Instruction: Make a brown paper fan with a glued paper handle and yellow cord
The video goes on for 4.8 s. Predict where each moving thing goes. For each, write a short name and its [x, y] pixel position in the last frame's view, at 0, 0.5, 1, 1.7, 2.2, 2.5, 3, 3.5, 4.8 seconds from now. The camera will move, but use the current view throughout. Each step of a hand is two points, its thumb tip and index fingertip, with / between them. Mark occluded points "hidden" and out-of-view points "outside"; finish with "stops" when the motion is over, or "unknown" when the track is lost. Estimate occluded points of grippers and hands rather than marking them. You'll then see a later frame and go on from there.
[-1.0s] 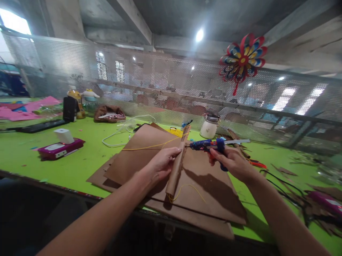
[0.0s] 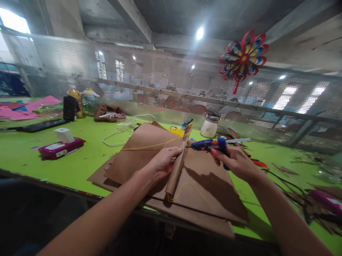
blue hot glue gun: [213, 145] [212, 145] [213, 145] [213, 144] [210, 150] [209, 154] [210, 152] [207, 158] [206, 165]
right hand: [213, 152]/[220, 163] [213, 151]/[220, 161] [214, 152]/[219, 161] [214, 152]/[218, 160] [212, 158]/[218, 165] [211, 162]/[217, 169] [212, 159]/[217, 166] [212, 167]/[215, 170] [212, 172]/[213, 177]

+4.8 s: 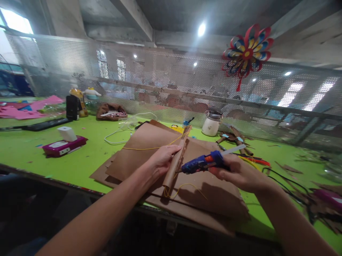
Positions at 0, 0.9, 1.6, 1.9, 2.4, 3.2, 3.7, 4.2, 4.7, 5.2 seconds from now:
folded brown paper fan with yellow cord: [176, 161] [175, 150] [171, 139] [171, 137] [168, 137] [168, 137] [175, 148] [169, 145] [166, 142] [162, 139]
blue hot glue gun: [206, 163] [201, 157] [205, 158] stops
left hand: [183, 148]/[185, 150] [178, 141]/[179, 142] [170, 134]/[172, 135] [170, 132]/[174, 135] [165, 130]/[171, 129] [166, 131]/[170, 129] [175, 136]/[176, 133] [168, 131]/[169, 131] [162, 130]/[163, 128] [157, 126]/[160, 125]
right hand: [212, 170]/[213, 175] [206, 157]/[203, 147] [174, 154]/[172, 157] [176, 156]/[176, 159] [176, 162]/[173, 154] [177, 166]/[173, 158] [176, 162]/[173, 154] [171, 166]/[170, 168] [171, 165]/[176, 174] [193, 143]/[191, 146]

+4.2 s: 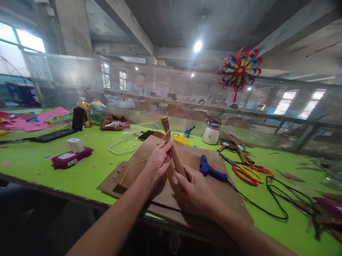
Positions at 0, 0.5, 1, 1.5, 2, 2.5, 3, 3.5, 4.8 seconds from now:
folded brown paper fan with yellow cord: [175, 155] [172, 152] [168, 149] [171, 151] [175, 154] [177, 152] [182, 145] [197, 140] [225, 133]
left hand: [174, 142]/[174, 141] [168, 140]/[169, 139] [163, 137]/[166, 135] [168, 139]/[172, 136] [171, 142]/[174, 139] [176, 144]/[177, 144] [176, 145]/[177, 145] [174, 133]/[169, 126] [147, 136]/[151, 130]
right hand: [177, 175]/[176, 178] [177, 174]/[182, 183] [198, 153]/[195, 155] [186, 162]/[188, 174] [185, 161]/[181, 161] [179, 168]/[176, 173] [187, 162]/[185, 162] [220, 153]/[220, 153] [243, 144]/[239, 142]

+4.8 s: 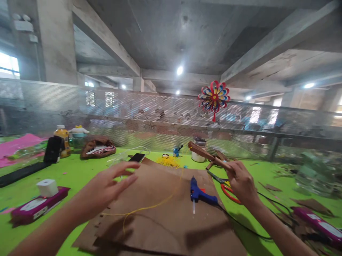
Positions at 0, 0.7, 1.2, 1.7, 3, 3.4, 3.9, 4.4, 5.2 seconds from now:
folded brown paper fan with yellow cord: [211, 158] [217, 155] [219, 159] [215, 153] [166, 162] [161, 169] [163, 178] [164, 182] [164, 188]
left hand: [139, 178]/[143, 167] [192, 174]/[189, 177] [165, 209]/[157, 209] [172, 239]/[178, 227] [173, 162]/[175, 154] [168, 169]/[171, 154] [168, 175]/[170, 162] [165, 175]/[164, 170] [165, 180]/[165, 176]
right hand: [228, 169]/[224, 166] [210, 174]/[209, 178] [213, 175]/[212, 179] [207, 173]/[207, 176] [177, 180]/[172, 174] [180, 187]/[175, 195] [186, 196]/[183, 199] [183, 207]/[187, 200] [188, 204]/[187, 201]

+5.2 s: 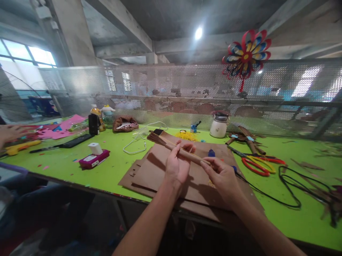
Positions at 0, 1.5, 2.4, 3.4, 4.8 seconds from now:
folded brown paper fan with yellow cord: [179, 151] [186, 166] [182, 168] [181, 169] hidden
stack of brown paper sheets: [186, 179] [186, 179] [186, 179] [186, 179] [201, 165]
left hand: [180, 145]/[181, 142] [194, 173]/[196, 168] [191, 172]/[189, 172] [197, 173]/[191, 173] unknown
right hand: [202, 164]/[201, 163] [215, 163]/[218, 168] [222, 167]/[221, 169] [255, 209]/[247, 205] [240, 174]/[239, 180]

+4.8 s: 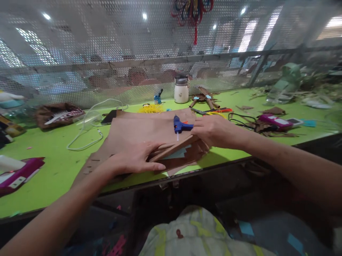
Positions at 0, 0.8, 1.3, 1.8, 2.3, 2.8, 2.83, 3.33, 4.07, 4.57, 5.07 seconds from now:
stack of brown paper sheets: [147, 141] [146, 143] [147, 142] [145, 140] [147, 141] [145, 141] [145, 140] [143, 139] [142, 139] stops
right hand: [196, 133]/[197, 138] [175, 182]/[173, 170] [176, 181]/[172, 169] [179, 188]/[173, 170] [198, 162]/[196, 160] [194, 149]/[196, 152] [193, 146]/[195, 150] [193, 137]/[191, 137] [190, 137]/[193, 138] [203, 130]/[203, 132] [192, 149]/[190, 151]

